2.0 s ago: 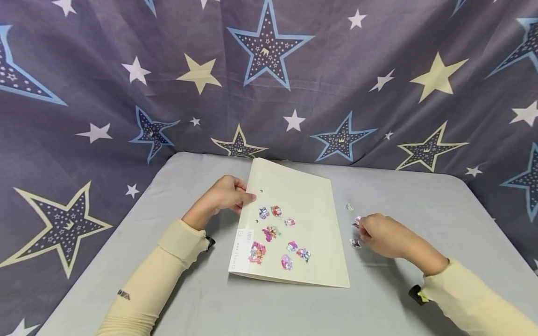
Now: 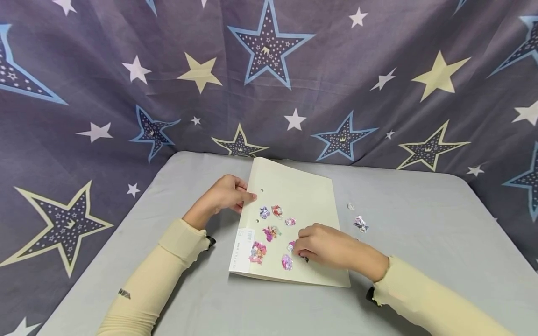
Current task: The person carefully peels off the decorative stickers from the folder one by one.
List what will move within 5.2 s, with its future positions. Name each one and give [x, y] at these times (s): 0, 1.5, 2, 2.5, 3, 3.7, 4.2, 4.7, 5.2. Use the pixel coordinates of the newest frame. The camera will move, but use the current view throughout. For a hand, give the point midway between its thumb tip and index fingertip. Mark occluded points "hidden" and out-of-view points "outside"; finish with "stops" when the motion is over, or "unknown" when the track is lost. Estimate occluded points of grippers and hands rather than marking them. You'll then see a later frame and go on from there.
purple and blue cartoon sticker: [304, 258] [304, 257] [305, 258] [308, 256] [317, 238] [348, 220] stops
right hand: [292, 254] [294, 253] [295, 253] [306, 255] [320, 235] [348, 214] [333, 215] [306, 228] [291, 240]

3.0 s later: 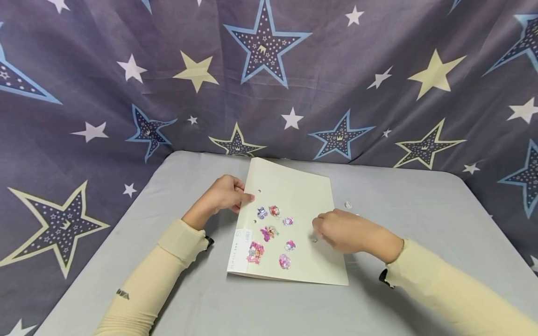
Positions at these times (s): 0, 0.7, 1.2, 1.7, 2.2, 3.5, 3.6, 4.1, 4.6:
purple and blue cartoon sticker: [314, 237] [345, 218] stops
right hand: [317, 234] [345, 212] [331, 214] [303, 226] [289, 239] [289, 244] [289, 243] [292, 243] [295, 243]

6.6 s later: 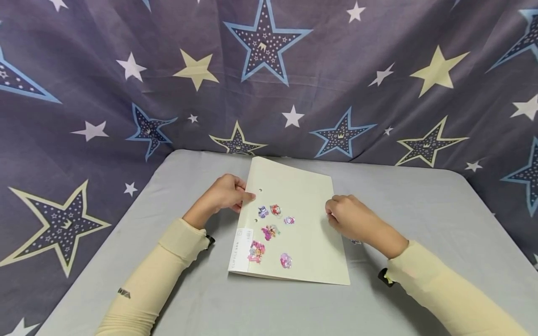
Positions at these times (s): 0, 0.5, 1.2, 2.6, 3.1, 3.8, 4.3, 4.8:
right hand: [324, 215] [304, 230] [284, 253] [277, 266] [276, 265] [277, 267] [279, 267] [284, 263]

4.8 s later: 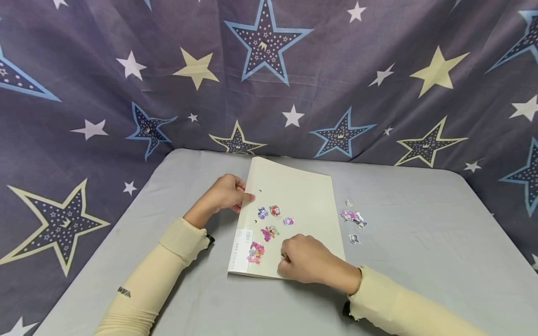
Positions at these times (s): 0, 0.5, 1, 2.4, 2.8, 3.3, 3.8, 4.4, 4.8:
round pink cartoon sticker: [283, 258] hidden hidden [356, 218] hidden hidden hidden [355, 217] [355, 217]
right hand: [284, 262] [287, 259] [291, 255] [355, 218] [353, 220] [342, 214] [318, 209] [293, 215] [288, 217]

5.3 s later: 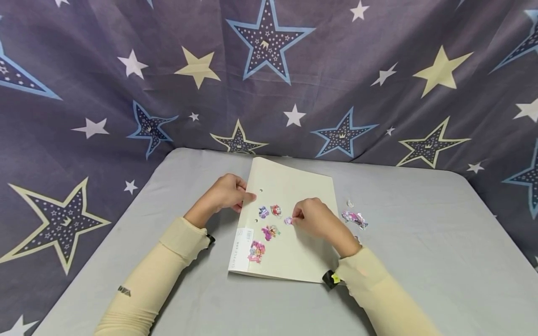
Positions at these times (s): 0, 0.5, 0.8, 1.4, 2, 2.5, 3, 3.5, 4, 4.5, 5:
small pink and white cartoon sticker: [288, 220] [288, 221] [288, 222] [288, 223] [288, 223] [289, 222] [291, 221] [311, 213] [342, 209] [356, 213] [353, 214]
right hand: [286, 219] [287, 220] [287, 221] [288, 222] [288, 222] [289, 222] [293, 220] [313, 212] [343, 210] [360, 209] [352, 208]

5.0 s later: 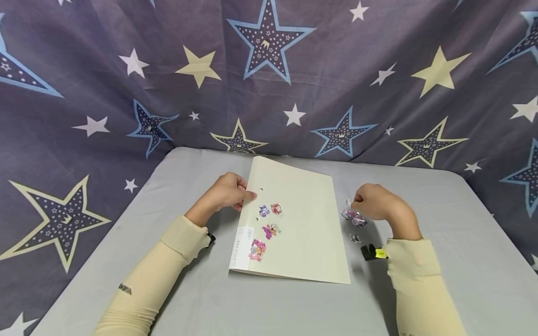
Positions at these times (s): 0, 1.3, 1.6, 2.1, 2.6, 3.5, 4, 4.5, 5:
right hand: [352, 206] [268, 236] [262, 244] [261, 245] [261, 247] [264, 246] [261, 248] [260, 249] [258, 243]

